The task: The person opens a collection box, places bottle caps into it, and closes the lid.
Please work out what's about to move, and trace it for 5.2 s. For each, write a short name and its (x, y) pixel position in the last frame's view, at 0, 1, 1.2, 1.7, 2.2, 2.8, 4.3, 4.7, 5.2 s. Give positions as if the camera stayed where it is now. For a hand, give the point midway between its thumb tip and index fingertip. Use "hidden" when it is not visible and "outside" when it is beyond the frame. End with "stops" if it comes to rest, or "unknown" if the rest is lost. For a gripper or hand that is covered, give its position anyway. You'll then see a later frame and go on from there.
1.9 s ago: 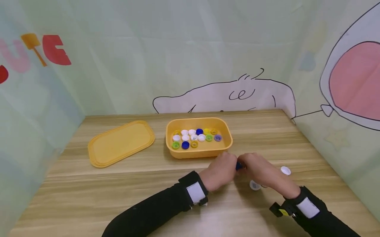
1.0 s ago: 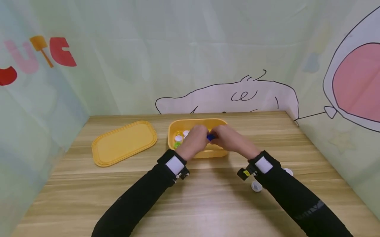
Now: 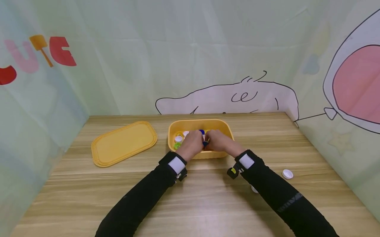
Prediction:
white bottle cap: (254, 189) (254, 189) (254, 189) (254, 189) (255, 184) (240, 159) (213, 142) (213, 142) (213, 145)
left hand: (207, 143) (221, 140) (235, 151) (253, 180) (252, 184) (242, 161) (215, 143) stops
right hand: (210, 147) (226, 142) (240, 154) (266, 186) (259, 186) (244, 162) (215, 146) (217, 144) (219, 140)

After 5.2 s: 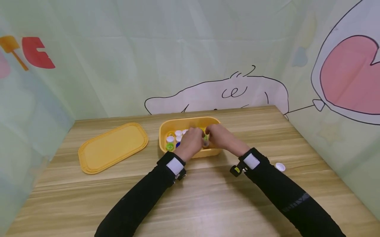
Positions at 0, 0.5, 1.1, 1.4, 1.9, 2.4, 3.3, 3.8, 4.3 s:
white bottle cap: (260, 179) (260, 179) (260, 179) (261, 179) (254, 174) (236, 143) hidden hidden (214, 142)
left hand: (208, 139) (230, 146) (255, 173) (258, 179) (254, 174) (243, 145) (214, 142) (213, 142) unknown
right hand: (211, 137) (240, 145) (269, 180) (269, 182) (260, 180) (243, 151) (218, 141) (215, 141) unknown

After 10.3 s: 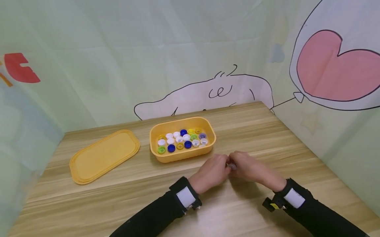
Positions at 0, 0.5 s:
white bottle cap: (230, 166) (212, 145)
left hand: (233, 167) (217, 146)
right hand: (234, 167) (216, 145)

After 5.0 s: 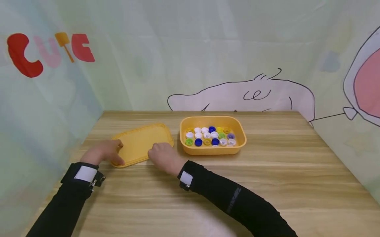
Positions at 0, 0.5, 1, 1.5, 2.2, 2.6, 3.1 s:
yellow box lid: (141, 145) (147, 153) (150, 158) (143, 153) (138, 137) (148, 122) (171, 108)
left hand: (127, 154) (133, 163) (135, 169) (127, 165) (118, 139) (123, 130) (140, 118)
right hand: (161, 155) (168, 165) (171, 166) (164, 155) (162, 132) (175, 114) (202, 97)

